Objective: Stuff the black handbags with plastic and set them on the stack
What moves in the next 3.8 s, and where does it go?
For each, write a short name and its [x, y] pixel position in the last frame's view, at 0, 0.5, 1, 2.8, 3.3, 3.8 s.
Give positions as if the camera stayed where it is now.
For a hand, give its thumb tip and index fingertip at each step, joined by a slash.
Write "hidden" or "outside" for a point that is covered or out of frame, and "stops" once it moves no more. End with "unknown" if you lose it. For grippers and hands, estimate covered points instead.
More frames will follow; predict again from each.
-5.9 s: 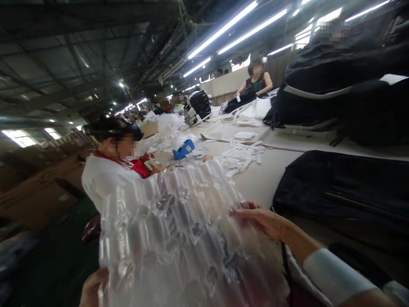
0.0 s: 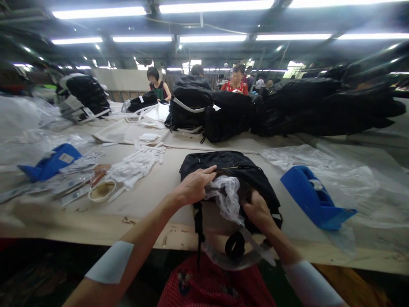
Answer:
clear plastic air-cushion sheet: [226, 196] [217, 205] hidden [221, 194] [212, 192] hidden
black handbag with white-wrapped handle: [227, 175] [228, 178] [221, 172] [219, 170] [214, 170] [216, 174]
left hand: [201, 186]/[219, 177] [207, 191]/[224, 180] [197, 185]/[215, 173] [199, 175]/[211, 176] [186, 184]/[203, 181] [184, 196]/[190, 187]
right hand: [242, 198]/[243, 187] [223, 197]/[210, 187] unknown

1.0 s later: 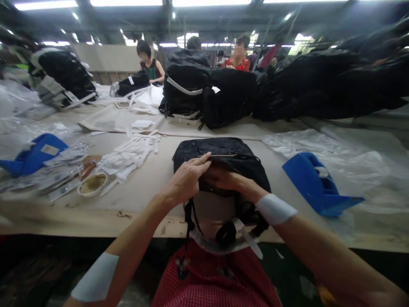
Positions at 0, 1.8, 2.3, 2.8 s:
clear plastic air-cushion sheet: hidden [219, 183] [210, 181] hidden
black handbag with white-wrapped handle: [220, 162] [219, 158] [213, 158] [215, 163]
left hand: [194, 176]/[214, 163] [196, 165]/[209, 166] [182, 176]/[201, 171] [180, 189]/[187, 179]

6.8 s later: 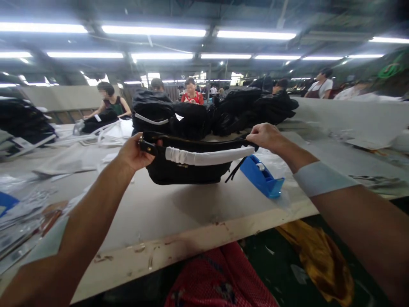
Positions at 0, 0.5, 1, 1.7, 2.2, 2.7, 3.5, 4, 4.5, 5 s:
black handbag with white-wrapped handle: [190, 162] [189, 200] [170, 157] [160, 134] [157, 136] stops
black handbag with white-wrapped handle: [190, 122] [190, 122] [190, 122] [192, 127] [199, 134] [202, 190] [202, 226] [201, 208] [177, 154] [190, 180]
left hand: [149, 137]/[155, 134] [150, 239]/[157, 238] unknown
right hand: [249, 138]/[251, 141] [253, 221]/[256, 221] unknown

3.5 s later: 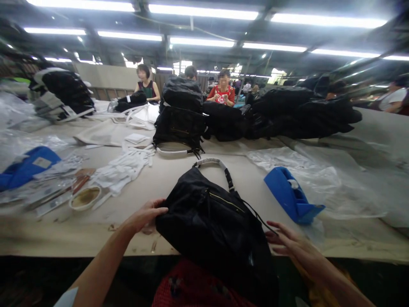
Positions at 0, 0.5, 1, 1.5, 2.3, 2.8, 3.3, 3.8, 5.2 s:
black handbag with white-wrapped handle: [214, 230] [216, 211] [203, 148] [209, 178] [211, 180] [207, 178] [206, 177] [205, 178] [211, 173]
left hand: [171, 208]/[173, 204] [185, 172]/[188, 167] unknown
right hand: [265, 225]/[261, 222] [241, 175]/[238, 176] [264, 160]/[250, 150] [235, 206]/[229, 192] [238, 215]/[232, 209] [228, 189]/[231, 189] [237, 182]/[237, 181] [235, 188]/[239, 184] [269, 198]/[262, 196]

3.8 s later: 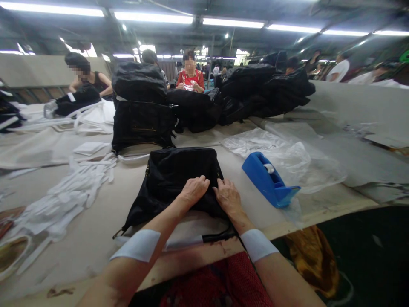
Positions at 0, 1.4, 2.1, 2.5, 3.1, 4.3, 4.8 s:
black handbag with white-wrapped handle: [179, 186] [180, 182] [188, 176] [179, 186] [179, 186] [186, 175] [182, 177]
small white zipper-pull cover: hidden hidden [300, 174] [319, 179] [196, 187] hidden hidden
left hand: [205, 186]/[206, 188] [205, 190]/[199, 194] [209, 189]/[200, 193] [204, 185]/[199, 193] [193, 190]/[199, 195] [199, 185]/[194, 188] [200, 185]/[195, 188]
right hand: [215, 188]/[218, 181] [249, 199]/[242, 196] [296, 175]/[295, 177] [323, 178]/[319, 177] [194, 188]/[200, 184] [278, 162]/[276, 160] [309, 172]/[314, 169]

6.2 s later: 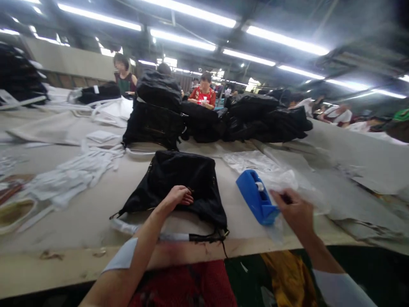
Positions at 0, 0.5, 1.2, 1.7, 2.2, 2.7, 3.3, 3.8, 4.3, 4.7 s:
black handbag with white-wrapped handle: [179, 188] [177, 184] [181, 180] [183, 180] [184, 179] [189, 178] [188, 177] [187, 179] [184, 180] [183, 183]
small white zipper-pull cover: [273, 194] [183, 200] [186, 192] [192, 191] [188, 190] [191, 191] [192, 190] [193, 187] stops
left hand: [193, 189]/[191, 194] [188, 193]/[187, 198] [185, 192]/[187, 193] [195, 190]/[192, 194] [188, 191]/[188, 191] [195, 191]/[190, 192] [195, 191]/[190, 191] [195, 187]/[198, 185] [194, 189]/[196, 178] [194, 188]/[194, 190]
right hand: [275, 192]/[280, 200] [190, 194]/[188, 193] [195, 190]/[194, 191] [196, 190]/[194, 191] [195, 190]/[193, 190] [195, 190]/[193, 190] [196, 190]/[193, 190] [201, 185]/[196, 183] [196, 189]/[195, 188] [197, 189]/[195, 189]

